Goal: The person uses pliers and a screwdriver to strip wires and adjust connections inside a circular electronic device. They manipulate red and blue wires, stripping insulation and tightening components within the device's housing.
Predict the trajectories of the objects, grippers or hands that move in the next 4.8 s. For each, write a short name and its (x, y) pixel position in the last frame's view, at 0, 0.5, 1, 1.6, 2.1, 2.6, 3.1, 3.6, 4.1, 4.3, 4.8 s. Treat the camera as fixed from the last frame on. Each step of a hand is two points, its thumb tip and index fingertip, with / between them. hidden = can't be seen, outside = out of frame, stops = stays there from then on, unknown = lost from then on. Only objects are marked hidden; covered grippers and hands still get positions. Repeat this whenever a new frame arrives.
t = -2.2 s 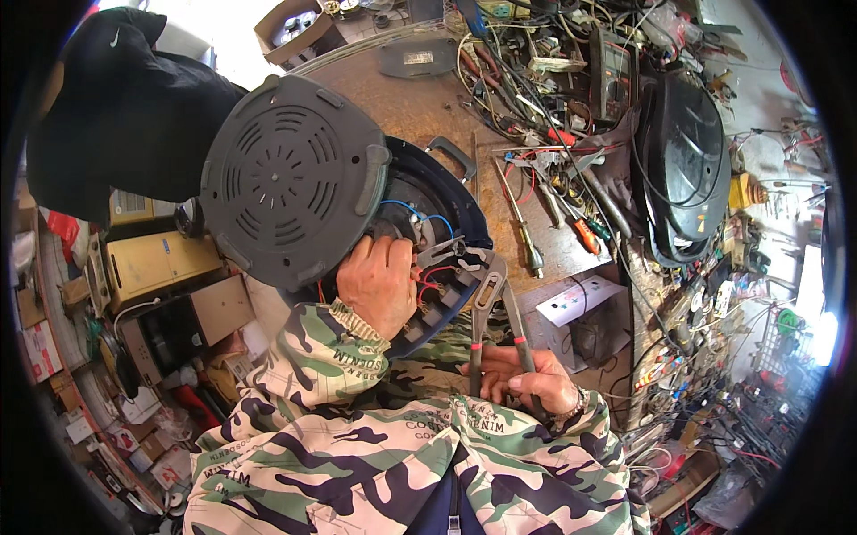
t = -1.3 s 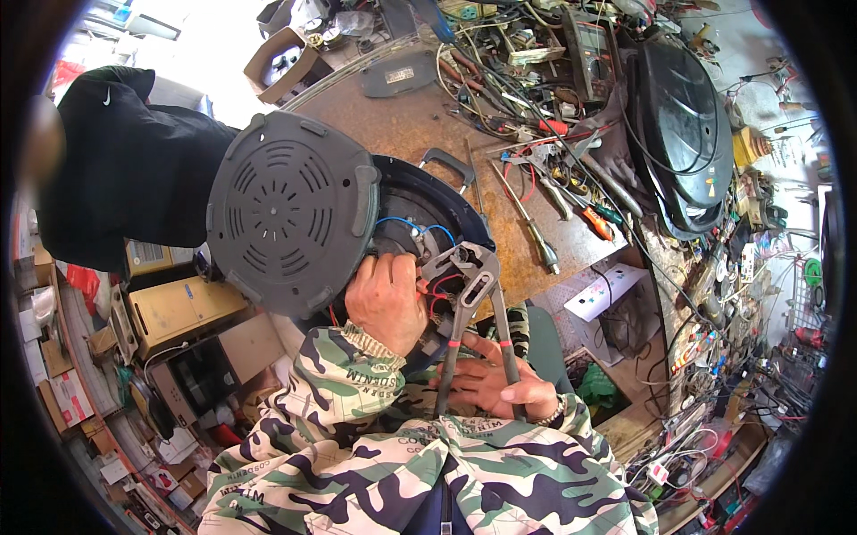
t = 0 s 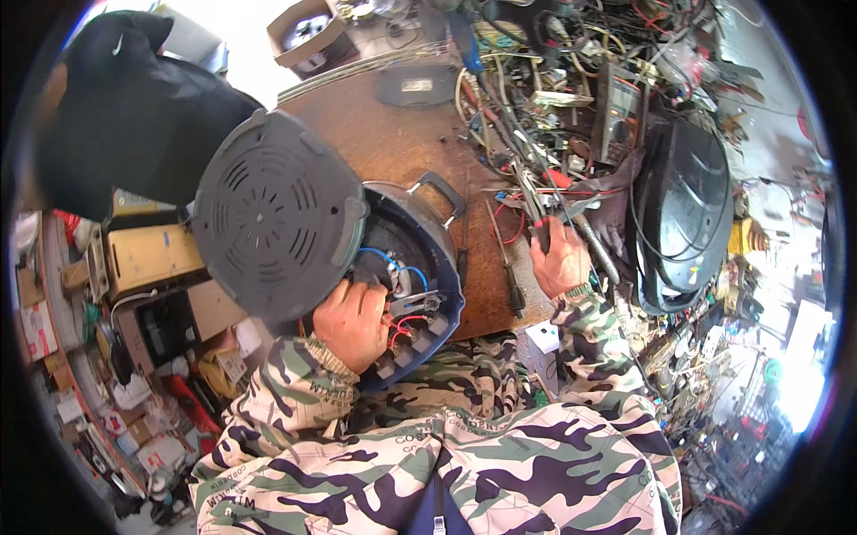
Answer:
tongue-and-groove pliers with black and red handles: (538, 214) (517, 224) stops
needle-nose pliers with red handles: (398, 308) (402, 306) (407, 302) (413, 303) (425, 302) (429, 306) stops
long screwdriver with dark handle: (508, 267) (508, 262) (517, 374) (461, 378) (419, 368) (418, 368) (432, 367) (446, 360) (458, 358) (445, 353) (461, 375)
left hand: (378, 315)/(382, 293) (386, 314)/(387, 292) (393, 306)/(386, 300) (399, 306)/(391, 300) (410, 300)/(404, 296) (412, 300)/(405, 300) (417, 302)/(412, 297) stops
right hand: (533, 243)/(549, 224) (511, 284)/(527, 279) (579, 403)/(567, 368) (529, 415)/(526, 377) (500, 420)/(488, 382) (495, 410)/(474, 363) (496, 420)/(503, 357) (507, 409)/(504, 355) (545, 422)/(502, 356) (534, 412)/(493, 349) (519, 432)/(530, 372)

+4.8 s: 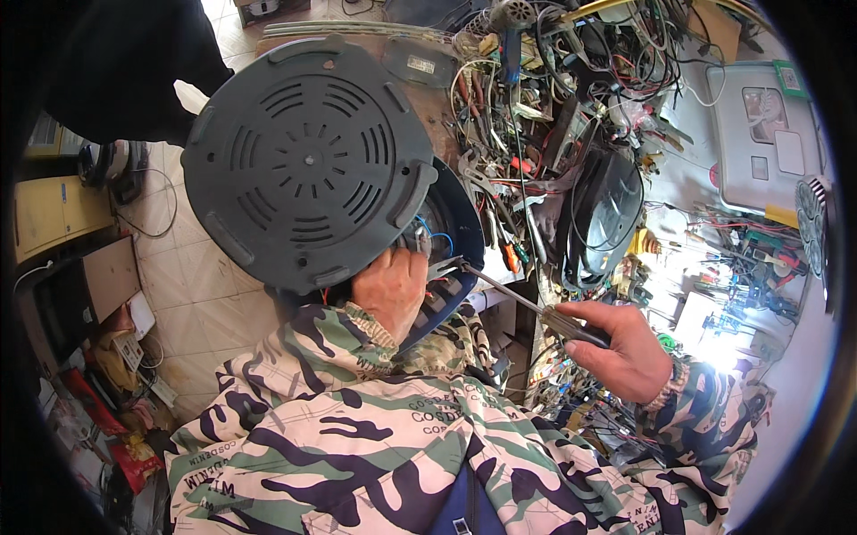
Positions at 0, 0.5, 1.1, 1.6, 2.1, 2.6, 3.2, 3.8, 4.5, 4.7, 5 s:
tongue-and-groove pliers with black and red handles: (490, 207) (490, 207) (490, 207) (490, 207) (490, 207) (490, 203) (510, 212) (488, 314) (484, 312) (481, 311) (488, 311)
needle-nose pliers with red handles: (434, 272) (432, 274) (423, 268) (407, 266) (405, 269) (406, 266) (406, 261) (397, 262) stops
long screwdriver with dark handle: (541, 312) (537, 308) (566, 259) (454, 200) (447, 198) stops
left hand: (415, 273)/(412, 268) (415, 275)/(410, 269) (403, 276)/(407, 266) (384, 275)/(394, 256) stops
right hand: (574, 348)/(561, 312) (577, 351)/(545, 315) (578, 294)/(579, 277) (446, 221)/(458, 206) (464, 238)/(505, 208) (472, 227)/(495, 206) (491, 238)/(499, 221) (470, 361)/(444, 347) (478, 366)/(442, 346) (475, 366)/(438, 344) (483, 364)/(440, 340)

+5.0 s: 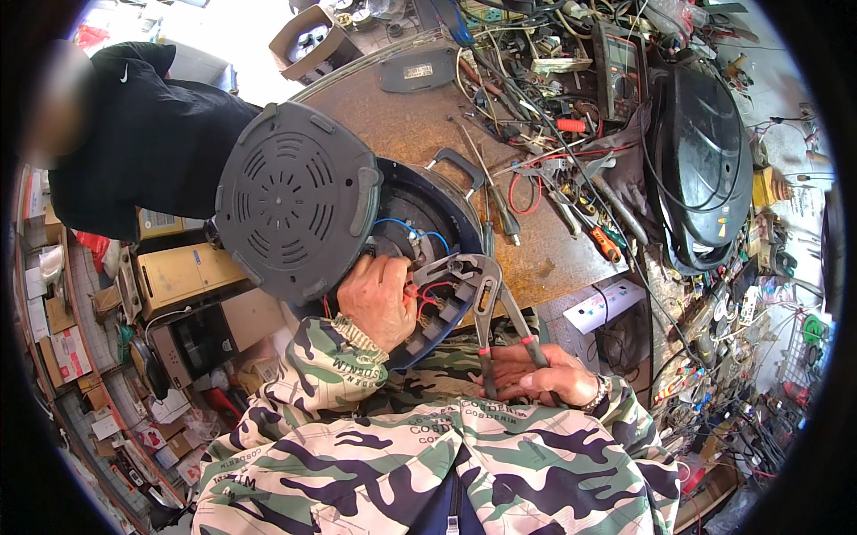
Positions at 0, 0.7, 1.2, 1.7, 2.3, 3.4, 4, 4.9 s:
tongue-and-groove pliers with black and red handles: (501, 320) (505, 317) (503, 318) (502, 321) (502, 319) (507, 317) (505, 315) (552, 219)
right hand: (522, 386)/(483, 355) (537, 384)/(490, 355) (536, 382)/(488, 359) (523, 388)/(481, 368) (518, 380)/(494, 390) (522, 383)/(507, 377) (536, 352)/(546, 334) (559, 271)/(544, 261)

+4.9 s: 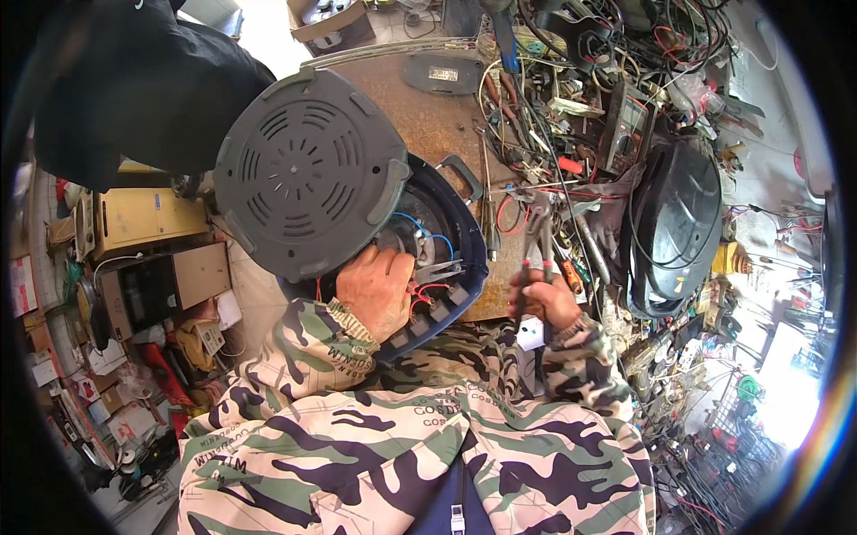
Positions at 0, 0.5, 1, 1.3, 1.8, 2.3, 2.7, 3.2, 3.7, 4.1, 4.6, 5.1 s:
tongue-and-groove pliers with black and red handles: (538, 245) (535, 293) (685, 463) (502, 345) (461, 323) (455, 324) (453, 322) (450, 319) (455, 320) (466, 322) (490, 316) (493, 325)
right hand: (531, 289)/(517, 278) (525, 350)/(530, 290) (606, 483)/(604, 468) (501, 407)/(458, 385) (461, 382)/(432, 368) (452, 372)/(436, 365) (437, 387)/(408, 360) (428, 368)/(402, 370) (432, 363)/(416, 382) (448, 365)/(444, 390) (493, 365)/(498, 391) (499, 384)/(475, 380)

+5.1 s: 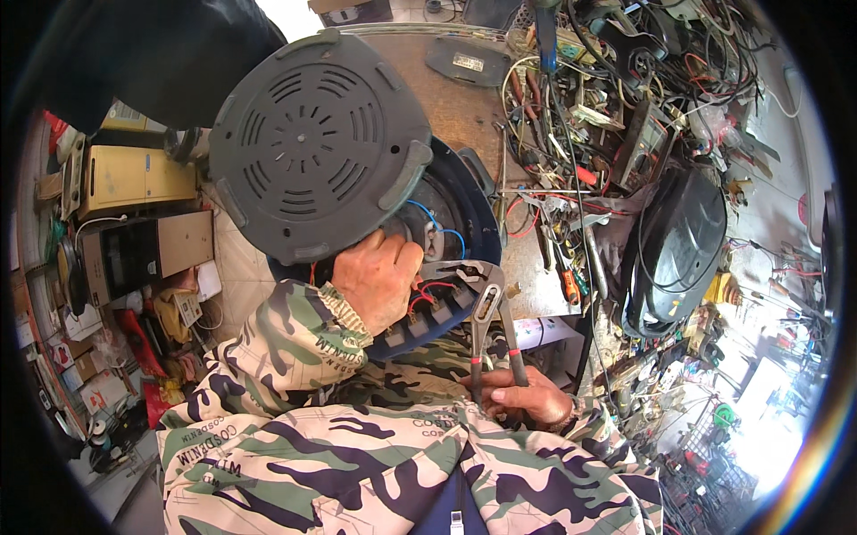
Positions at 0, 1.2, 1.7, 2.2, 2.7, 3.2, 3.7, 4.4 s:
tongue-and-groove pliers with black and red handles: (493, 330) (477, 334) (479, 334) (476, 337) (486, 341) (515, 331) (553, 300) (555, 288)
right hand: (494, 393)/(466, 385) (464, 402)/(429, 382) (466, 403)/(429, 381) (473, 411)/(428, 388) (480, 399)/(448, 402) (525, 387)/(503, 397) (587, 326)/(598, 343) (602, 313)/(594, 331)

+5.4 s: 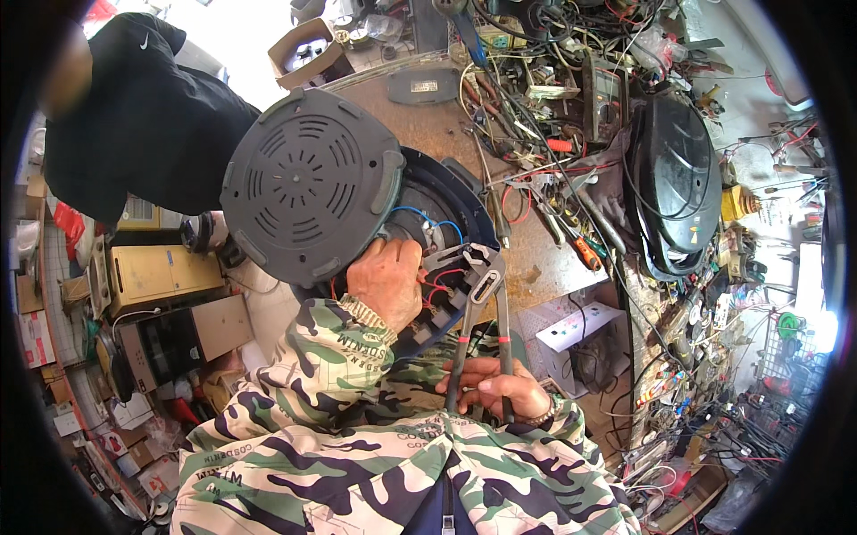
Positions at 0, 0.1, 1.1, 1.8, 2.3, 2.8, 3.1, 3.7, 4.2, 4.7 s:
tongue-and-groove pliers with black and red handles: (485, 314) (485, 313) (482, 318) (501, 316) (502, 311) (516, 309) (547, 301) (403, 326) (434, 337) (396, 310)
needle-nose pliers with red handles: (430, 263) (431, 262) (429, 266) (428, 267) (428, 268) (422, 257) (392, 269) (442, 311) (472, 331) (507, 314)
left hand: (409, 273)/(411, 259) (410, 273)/(411, 259) (408, 276)/(410, 264) (407, 280)/(406, 266) (408, 277)/(406, 263) (408, 275)/(403, 249) (414, 290)/(410, 275) (445, 363)/(451, 309) (459, 361)/(472, 315) (389, 289)/(430, 292)
right hand: (484, 385)/(445, 368) (482, 384)/(445, 368) (480, 382)/(435, 373) (510, 372)/(476, 384) (511, 378)/(471, 378) (525, 387)/(480, 369) (519, 372)/(520, 338) (429, 407)/(452, 350) (468, 353)/(445, 317) (472, 335)/(465, 319)

